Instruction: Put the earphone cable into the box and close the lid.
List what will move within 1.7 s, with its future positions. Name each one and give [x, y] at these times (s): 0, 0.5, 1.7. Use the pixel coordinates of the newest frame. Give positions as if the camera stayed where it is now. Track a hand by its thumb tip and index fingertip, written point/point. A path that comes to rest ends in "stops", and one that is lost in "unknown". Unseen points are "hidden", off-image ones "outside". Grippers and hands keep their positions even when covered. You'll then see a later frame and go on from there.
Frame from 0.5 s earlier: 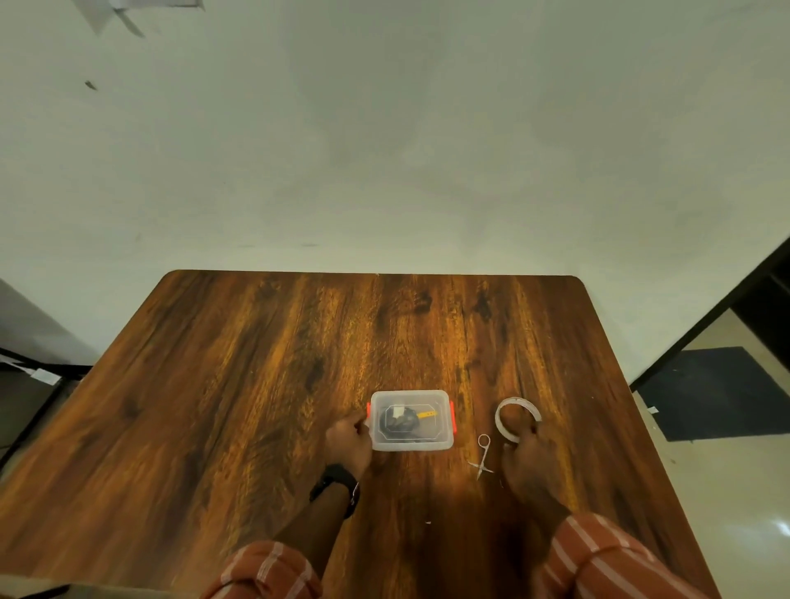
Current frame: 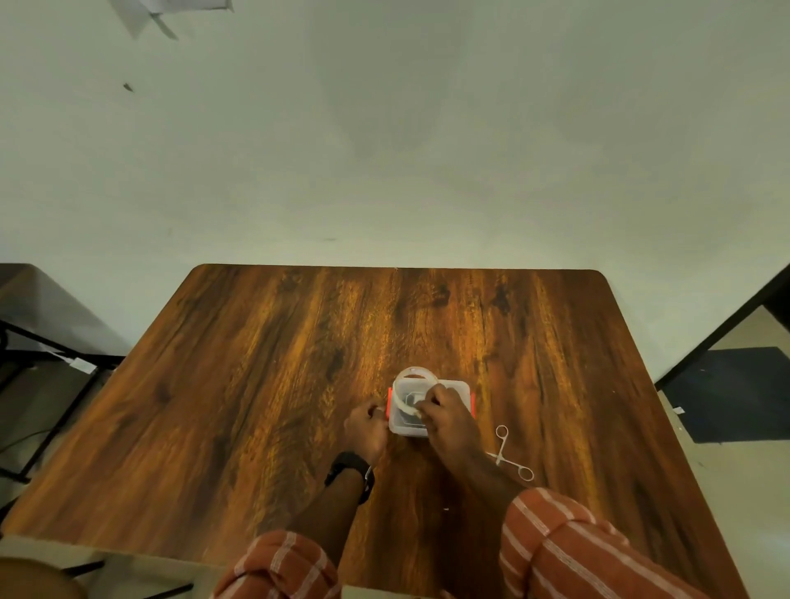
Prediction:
small metal scissors: [504, 457] [502, 453] [458, 407]
left hand: [380, 406]/[391, 404] [390, 415]/[397, 421] [392, 422]/[398, 431]
right hand: [427, 415]/[418, 404] [501, 471]/[501, 437] [460, 398]/[462, 395]

